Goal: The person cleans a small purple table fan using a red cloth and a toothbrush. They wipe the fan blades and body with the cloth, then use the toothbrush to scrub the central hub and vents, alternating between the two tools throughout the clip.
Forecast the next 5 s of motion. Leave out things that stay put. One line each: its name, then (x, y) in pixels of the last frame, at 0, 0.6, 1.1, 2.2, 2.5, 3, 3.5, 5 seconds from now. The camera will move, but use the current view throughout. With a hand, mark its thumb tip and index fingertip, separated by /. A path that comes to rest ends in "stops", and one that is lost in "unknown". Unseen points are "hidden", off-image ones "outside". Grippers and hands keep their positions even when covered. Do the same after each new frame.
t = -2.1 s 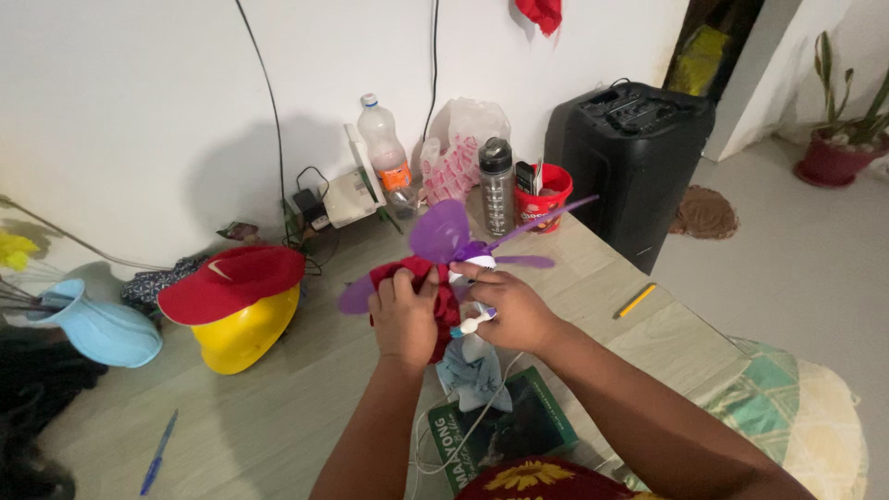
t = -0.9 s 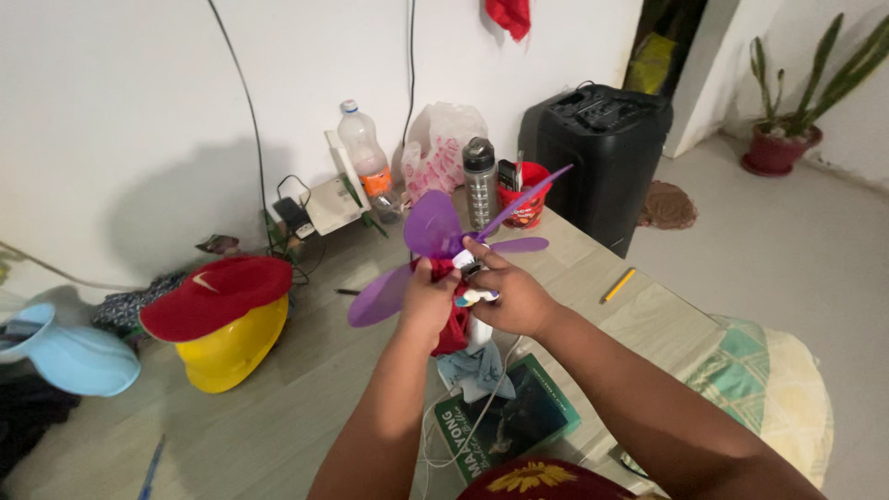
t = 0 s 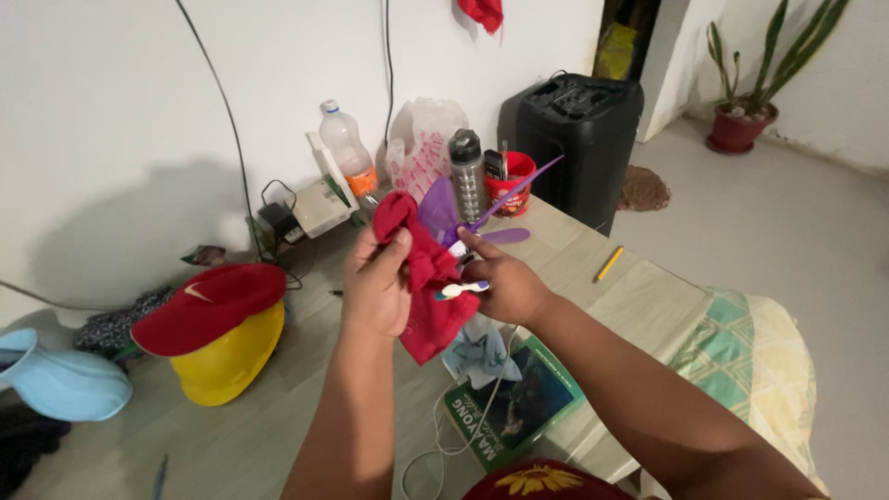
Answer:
small purple table fan: (463, 246) (460, 239) (459, 226) (459, 238) (464, 237) (466, 236) (466, 236) (459, 242)
red cloth: (428, 285) (442, 251) (464, 242) (433, 303) (408, 281) (429, 291) (401, 276) (464, 284)
left hand: (401, 238)/(400, 216) (434, 201)/(423, 190) (448, 194)/(437, 185) (385, 277)/(377, 269) (377, 242)/(363, 245) (374, 238)/(363, 256) (416, 249)/(412, 239) (454, 277)/(441, 256)
right hand: (472, 299)/(464, 283) (474, 300)/(464, 284) (480, 300)/(466, 279) (485, 295)/(469, 276) (484, 294)/(471, 272) (485, 293)/(478, 277) (485, 291)/(477, 275) (487, 291)/(485, 271)

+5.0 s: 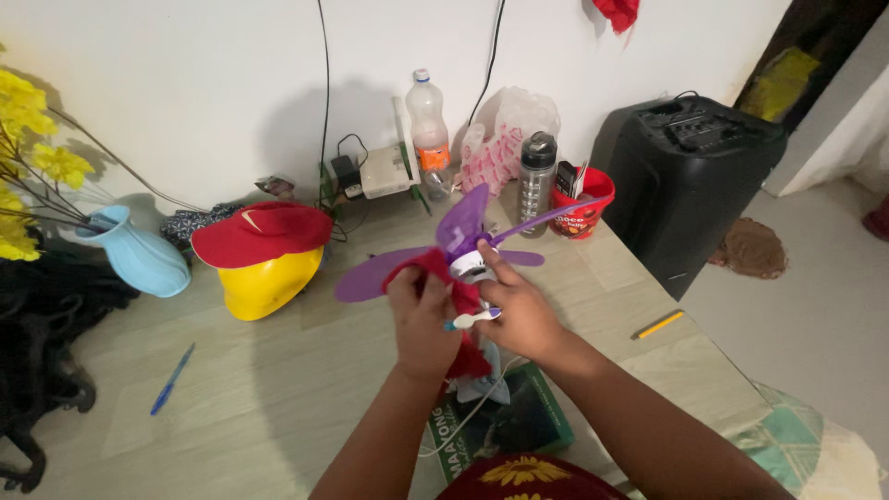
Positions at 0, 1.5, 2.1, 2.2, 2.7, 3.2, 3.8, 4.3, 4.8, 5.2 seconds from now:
small purple table fan: (469, 262) (484, 255) (478, 261) (478, 258) (488, 251) (484, 250) (483, 246) (483, 236) (476, 253) (470, 257)
red cloth: (456, 308) (460, 350) (453, 353) (450, 324) (466, 322) (464, 332) (452, 277) (471, 297) (461, 331) (450, 314)
white and purple toothbrush: (474, 318) (475, 322) (480, 312) (487, 307) (493, 316) (496, 292) (485, 287) stops
left hand: (449, 298)/(441, 273) (462, 287)/(460, 250) (442, 290)/(446, 268) (436, 270)/(434, 251) (471, 241)/(464, 234) (461, 251)/(456, 246) (432, 240)/(419, 220) (459, 227)/(449, 220) (452, 254)/(447, 253) (423, 257)/(416, 248)
right hand: (481, 322)/(486, 302) (481, 323)/(477, 297) (482, 319)/(487, 305) (489, 313)/(479, 301) (498, 323)/(478, 296) (499, 301)/(490, 269) (500, 302)/(475, 275) (498, 302)/(480, 280) (495, 301)/(476, 282) (496, 306)/(467, 285)

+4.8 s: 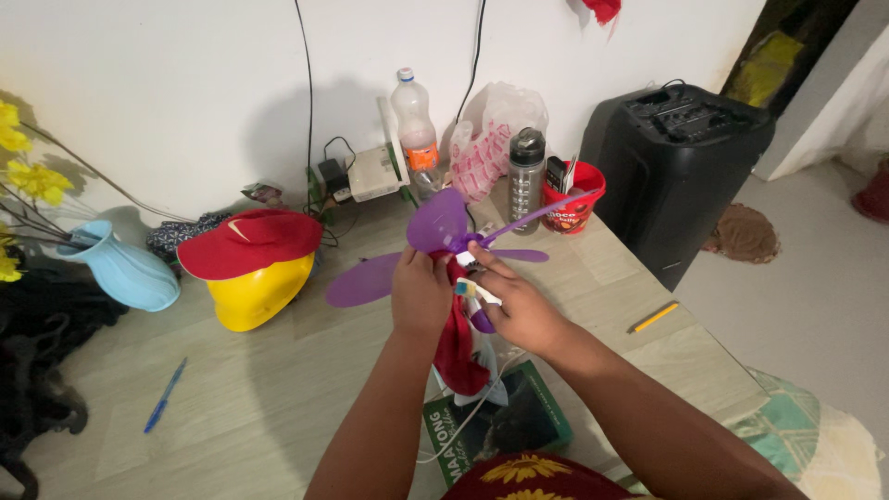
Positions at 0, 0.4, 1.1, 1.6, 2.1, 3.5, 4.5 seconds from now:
red cloth: (456, 333) (444, 318) (453, 285) (458, 327) (456, 337) (446, 313) (452, 327)
white and purple toothbrush: (479, 292) (474, 294) (475, 295) (478, 296) (476, 295) (464, 293) (501, 284)
left hand: (444, 256)/(440, 255) (414, 261)/(407, 251) (433, 227)/(422, 225) (451, 250)/(448, 242) (446, 260)/(440, 261) (447, 243)/(447, 234) (439, 279)/(438, 268)
right hand: (489, 302)/(469, 284) (491, 307)/(460, 287) (492, 306)/(466, 286) (491, 310)/(465, 283) (488, 305)/(471, 289) (483, 302)/(477, 294) (525, 311)/(519, 283)

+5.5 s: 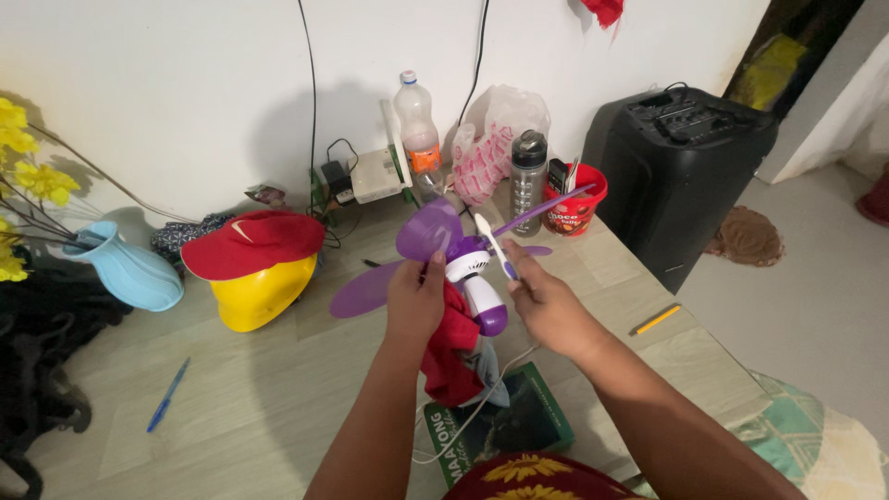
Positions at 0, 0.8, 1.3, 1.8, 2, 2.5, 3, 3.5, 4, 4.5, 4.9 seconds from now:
small purple table fan: (468, 264) (462, 264) (460, 267) (442, 277) (444, 273) (445, 273) (445, 270) (448, 269) (449, 273) (442, 270) (429, 276)
red cloth: (450, 347) (446, 345) (435, 352) (407, 361) (412, 362) (406, 361) (404, 358) (405, 358) (406, 362) (400, 357) (371, 359)
white and purple toothbrush: (497, 250) (472, 271) (463, 283) (452, 301) (451, 293) (446, 307) (435, 300) (424, 298) (461, 261) (430, 263) (395, 278)
left hand: (438, 255)/(438, 264) (431, 256)/(434, 264) (427, 255)/(434, 251) (407, 266)/(415, 271) (407, 267)/(422, 278) (406, 269)/(414, 301) (404, 268)/(412, 299) (403, 266)/(413, 296) (406, 270)/(414, 307) (386, 264)/(398, 288) (356, 259)/(377, 275)
right hand: (509, 285)/(506, 241) (487, 307)/(478, 274) (479, 323)/(472, 280) (462, 349)/(462, 311) (457, 343)/(458, 307) (458, 354)/(456, 316) (451, 352)/(443, 312) (459, 348)/(446, 316) (505, 276)/(488, 260) (447, 327)/(443, 286) (406, 349)/(400, 297)

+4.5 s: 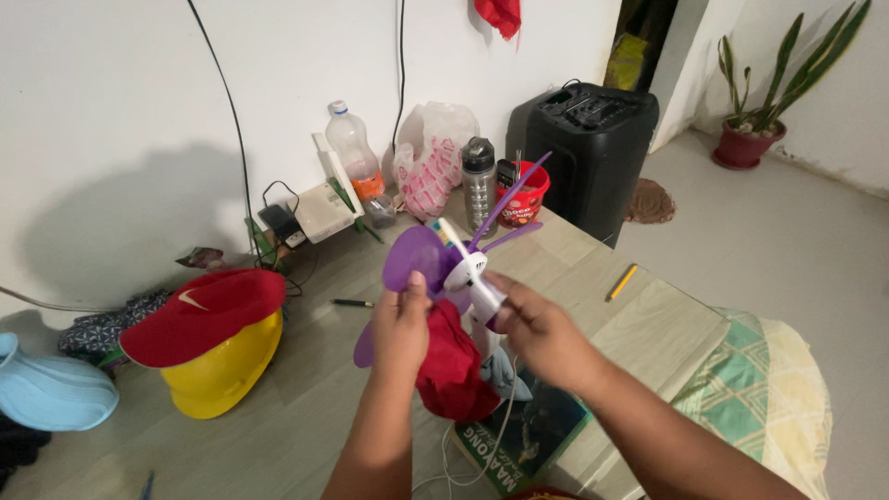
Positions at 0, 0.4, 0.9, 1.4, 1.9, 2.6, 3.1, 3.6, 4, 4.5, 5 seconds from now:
small purple table fan: (465, 269) (466, 273) (467, 271) (465, 273) (465, 273) (466, 268) (458, 253) (450, 257) stops
red cloth: (451, 362) (437, 367) (431, 377) (439, 381) (452, 411) (464, 348) (459, 267) (460, 275) (458, 256) (470, 263) (465, 288)
white and purple toothbrush: (467, 260) (437, 282) (430, 272) (507, 269) (394, 337) (401, 321) (419, 309) stops
left hand: (417, 274)/(427, 298) (400, 271)/(415, 285) (395, 277)/(410, 296) (410, 292)/(405, 279) (423, 320)/(409, 297) (410, 287)/(420, 279) (430, 277)/(438, 242) (425, 273)/(430, 241) (425, 273)/(435, 245) (429, 270)/(436, 243) (419, 270)/(428, 247)
right hand: (501, 314)/(484, 278) (466, 348)/(447, 299) (464, 353)/(445, 293) (494, 330)/(492, 298) (456, 377)/(437, 345) (489, 288)/(483, 291) (450, 281)/(446, 247) (440, 296)/(440, 268) (445, 287)/(439, 252) (457, 292)/(460, 248) (468, 307)/(462, 295)

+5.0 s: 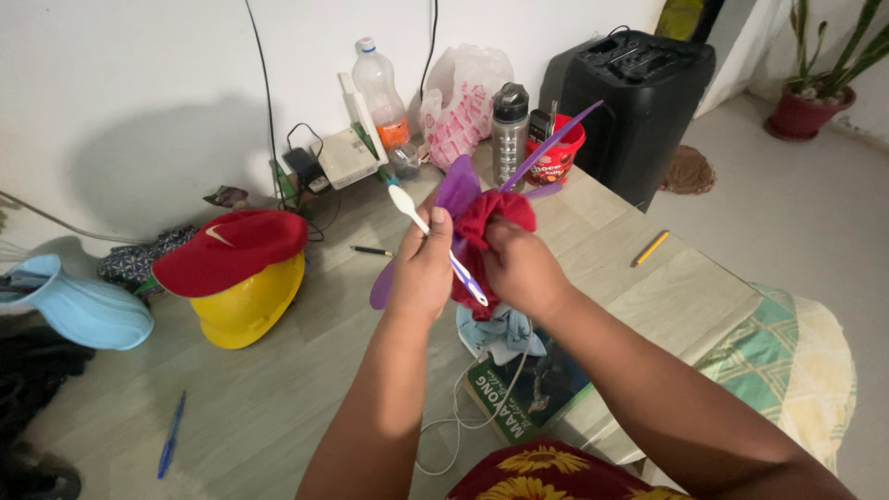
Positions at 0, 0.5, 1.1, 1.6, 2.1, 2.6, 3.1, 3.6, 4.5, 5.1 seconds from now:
small purple table fan: (472, 201) (483, 218) (483, 218) (483, 218) (483, 218) (468, 222) (460, 230) (449, 234) (452, 230) (465, 222)
red cloth: (486, 233) (497, 278) (499, 314) (541, 303) (523, 274) (495, 248) (497, 258) (485, 263) (489, 261) (540, 326)
white and purple toothbrush: (438, 246) (427, 316) (460, 338) (528, 283) (576, 208) (569, 220) (554, 235) (562, 230) (567, 231) (538, 205)
left hand: (440, 210)/(451, 189) (425, 274)/(445, 255) (461, 302)/(491, 299) (543, 297)/(523, 254) (528, 257)/(494, 231) (557, 242)/(497, 228) (552, 243)/(506, 248) (539, 250)/(492, 253) (541, 248)/(498, 250) (554, 240)/(505, 246)
right hand: (487, 252)/(482, 240) (543, 248)/(515, 250) (547, 296)/(547, 271) (547, 322)/(540, 314) (602, 241)/(592, 241) (606, 243)/(590, 241) (596, 260)/(579, 256) (601, 252)/(581, 248) (609, 248)/(584, 243) (586, 228)/(555, 211)

